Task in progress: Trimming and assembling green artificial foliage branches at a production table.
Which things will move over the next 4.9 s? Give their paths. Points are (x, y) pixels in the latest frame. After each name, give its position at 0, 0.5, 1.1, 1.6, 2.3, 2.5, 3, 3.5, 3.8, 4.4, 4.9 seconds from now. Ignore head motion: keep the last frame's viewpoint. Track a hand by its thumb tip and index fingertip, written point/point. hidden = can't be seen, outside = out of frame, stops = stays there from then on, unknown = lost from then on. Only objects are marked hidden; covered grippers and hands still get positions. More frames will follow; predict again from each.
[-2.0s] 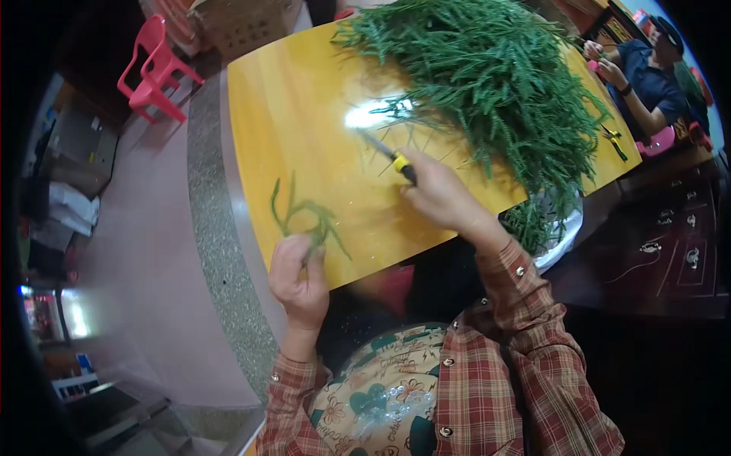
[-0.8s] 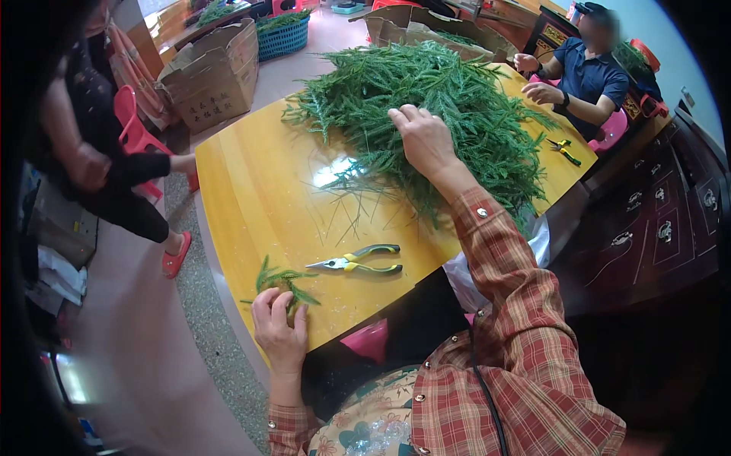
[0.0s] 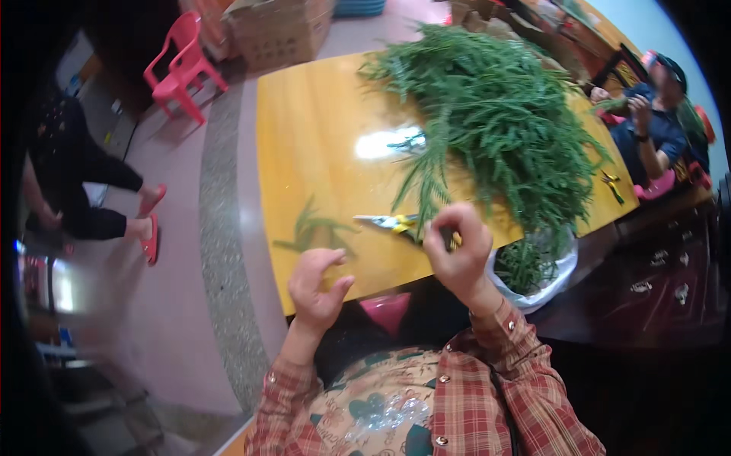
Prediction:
green artificial pine sprig: (429, 177) (348, 238) (320, 252) (325, 245) (330, 255) (332, 252) (345, 260) (354, 267) (357, 271) (360, 274) (364, 285)
left hand: (356, 276)/(335, 252) (348, 269)/(347, 259) (321, 264)/(310, 256) (301, 248)/(297, 243) (324, 247)/(318, 239) (324, 254)/(314, 245) (332, 263)/(323, 262) (345, 263)/(340, 260) (352, 268)/(348, 268) (354, 268)/(348, 263) (360, 271)/(356, 265)
right hand: (427, 225)/(438, 221) (361, 309)/(361, 311) (337, 326)/(337, 321) (408, 226)/(393, 208) (390, 266)/(379, 261) (377, 253)/(368, 247) (370, 249)/(364, 239) (375, 261)/(370, 252) (379, 270)/(370, 255) (383, 267)/(373, 254) (377, 271)/(376, 262)

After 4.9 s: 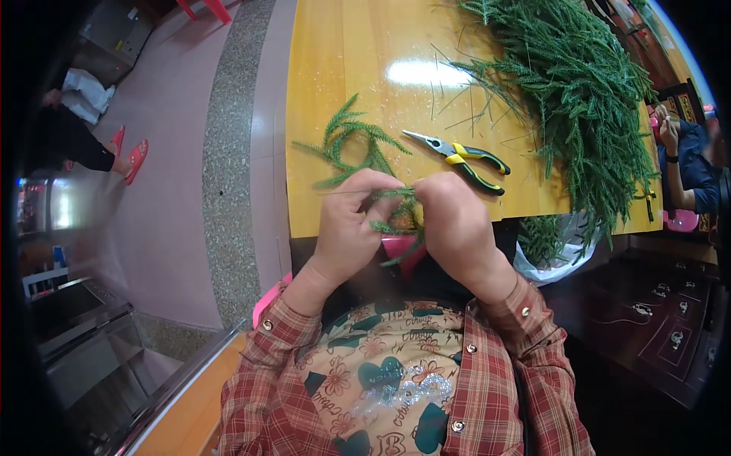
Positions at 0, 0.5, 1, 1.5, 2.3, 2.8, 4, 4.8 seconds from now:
green artificial pine sprig: (402, 217) (406, 244) (425, 250) (411, 226) (403, 258) (408, 246) (400, 245) (414, 165)
left hand: (399, 197)/(396, 189) (401, 208)/(402, 208) (422, 223)/(410, 231) (403, 211)/(391, 221) (407, 246)/(391, 245) (401, 207)/(416, 220) (398, 208)/(389, 200) (403, 210)/(401, 192)
right hand: (422, 203)/(427, 191) (428, 232)/(434, 230) (430, 220)/(438, 219) (422, 203)/(439, 197) (428, 270)/(414, 252) (444, 231)/(436, 219) (425, 213)/(418, 209) (412, 214)/(421, 214)

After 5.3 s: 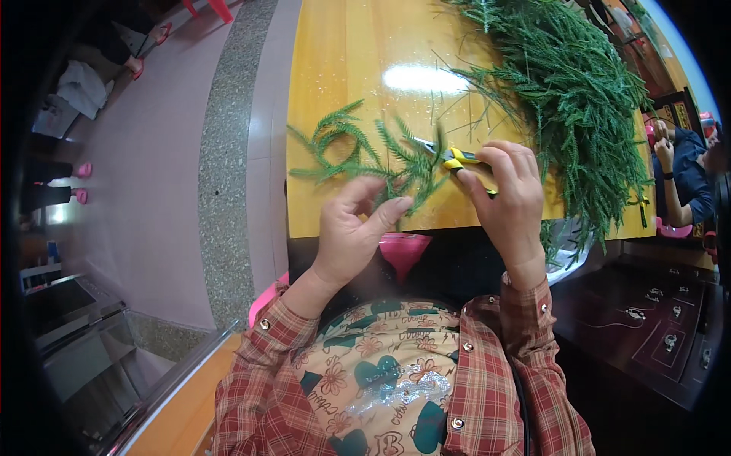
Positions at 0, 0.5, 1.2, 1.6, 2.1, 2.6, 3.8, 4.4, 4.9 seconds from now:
yellow and black needle-nose pliers: (456, 160) (464, 155) (453, 218) (438, 209) (423, 198) (418, 188) (414, 195) stops
green artificial pine sprig: (409, 171) (396, 165) (384, 164) (396, 170) (403, 177) (387, 163) (393, 172) (389, 173) (395, 173)
left hand: (402, 203)/(393, 185) (401, 197)/(386, 176) (395, 198)/(378, 183) (403, 207)/(384, 191) (401, 205)/(390, 194) (386, 201)/(381, 186) (388, 194)/(375, 171) (387, 204)/(372, 163) (385, 199)/(383, 178)
right hand: (470, 177)/(484, 165) (471, 173)/(480, 166) (473, 257)/(466, 249) (445, 249)/(457, 242) (424, 239)/(438, 227) (424, 227)/(434, 214) (415, 234)/(423, 233) (419, 250)/(425, 230) (419, 237)/(426, 220)

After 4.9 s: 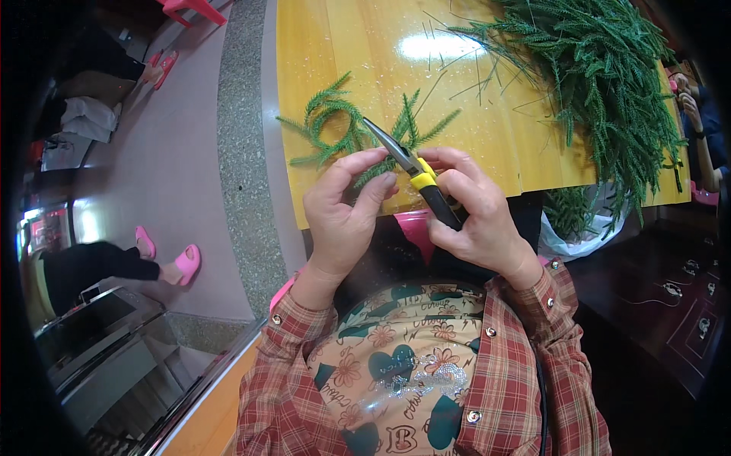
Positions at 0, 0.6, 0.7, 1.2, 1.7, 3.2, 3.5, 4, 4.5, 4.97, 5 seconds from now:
yellow and black needle-nose pliers: (423, 177) (431, 173) (433, 176) (431, 178) (434, 178) (503, 98) stops
green artificial pine sprig: (396, 150) (399, 149) (405, 151) (402, 152) (410, 155) (405, 162) (404, 170) (415, 178) (414, 180) (433, 153) (449, 127)
left hand: (389, 180)/(384, 157) (382, 181)/(378, 166) (396, 190)/(390, 173) (398, 184)/(398, 169) (405, 190)/(401, 174) (372, 170)/(372, 157) (381, 169)/(391, 169) (402, 184)/(406, 198) (412, 193)/(407, 203) (356, 156)/(370, 154) (343, 155)/(357, 148)
right hand: (432, 217)/(437, 197) (461, 201)/(458, 178) (455, 205)/(452, 183) (429, 195)/(444, 183) (441, 194)/(449, 183) (445, 158)/(457, 123) (429, 175)/(423, 155) (438, 189)/(431, 170) (437, 184)/(424, 171) (464, 152)/(462, 135) (470, 140)/(470, 124)

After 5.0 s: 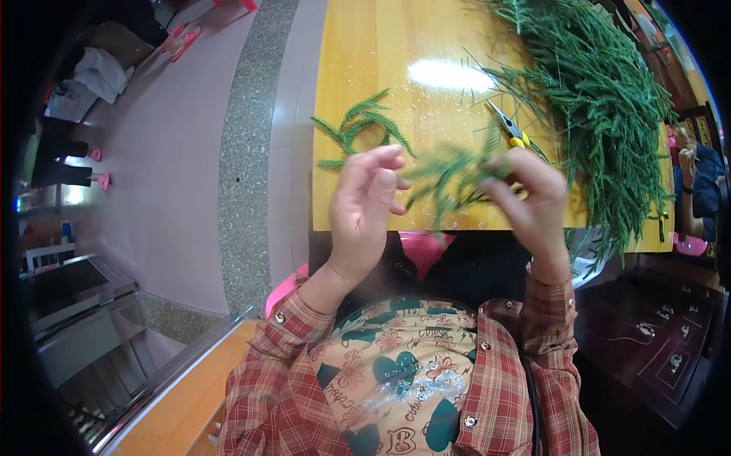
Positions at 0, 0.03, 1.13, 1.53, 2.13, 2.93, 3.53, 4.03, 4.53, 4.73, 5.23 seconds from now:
small green foliage ring: (368, 135) (368, 135) (592, 277) (606, 283) hidden hidden hidden hidden hidden hidden hidden
green artificial pine sprig: (457, 180) (476, 160) (593, 262) (610, 280) hidden hidden hidden hidden hidden hidden hidden
green artificial pine sprig: hidden hidden hidden hidden hidden (678, 100) (441, 196) (434, 204) (412, 200) (402, 201) (418, 192)
left hand: (391, 170)/(399, 170) (381, 166)/(389, 163) (402, 217)/(397, 213) (395, 207)/(394, 205) (395, 205)/(393, 206) (412, 215)/(407, 216) (426, 178)/(443, 184) (435, 191)/(430, 168) (406, 173)/(378, 151) (395, 172)/(366, 151) (400, 167)/(373, 138)
right hand: (484, 183)/(486, 169) (492, 174)/(494, 160) (589, 281)/(595, 247) (604, 279)/(614, 286) (661, 192)/(665, 186) unknown

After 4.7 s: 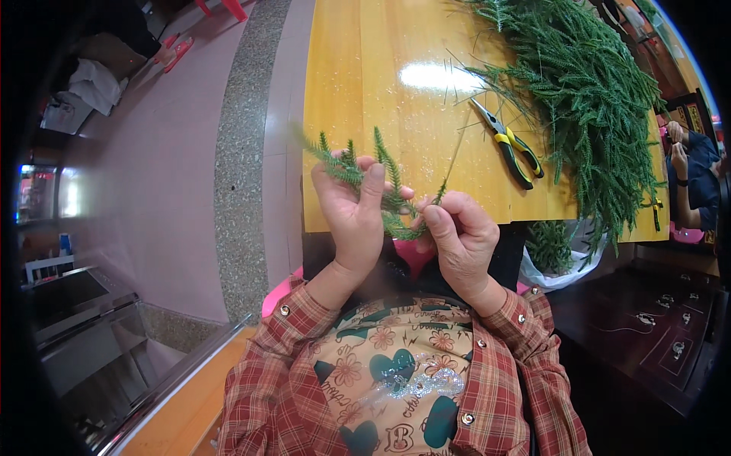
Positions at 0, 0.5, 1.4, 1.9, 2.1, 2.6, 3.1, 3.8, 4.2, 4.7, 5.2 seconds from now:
green artificial pine sprig: (388, 199) (403, 191) (414, 201) (419, 203) (419, 206) (426, 209) (426, 210) (420, 218) (430, 247) (431, 251) (441, 244)
left hand: (381, 173)/(353, 153) (386, 167)/(360, 141) (403, 182)/(395, 173) (405, 188)/(400, 176) (408, 188)/(404, 178) (416, 190)/(415, 185) (420, 194)/(418, 189) (418, 196)/(417, 193) (425, 213)/(425, 209) (433, 219)/(432, 233) (439, 217)/(428, 215)
right hand: (428, 209)/(423, 210) (460, 218)/(452, 214) (447, 184)/(443, 175) (442, 197)/(440, 182) (439, 199)/(439, 186) (454, 209)/(445, 196) (457, 212)/(449, 195) (443, 207)/(436, 183) (446, 229)/(436, 212) (456, 242)/(454, 224) (440, 207)/(437, 224)

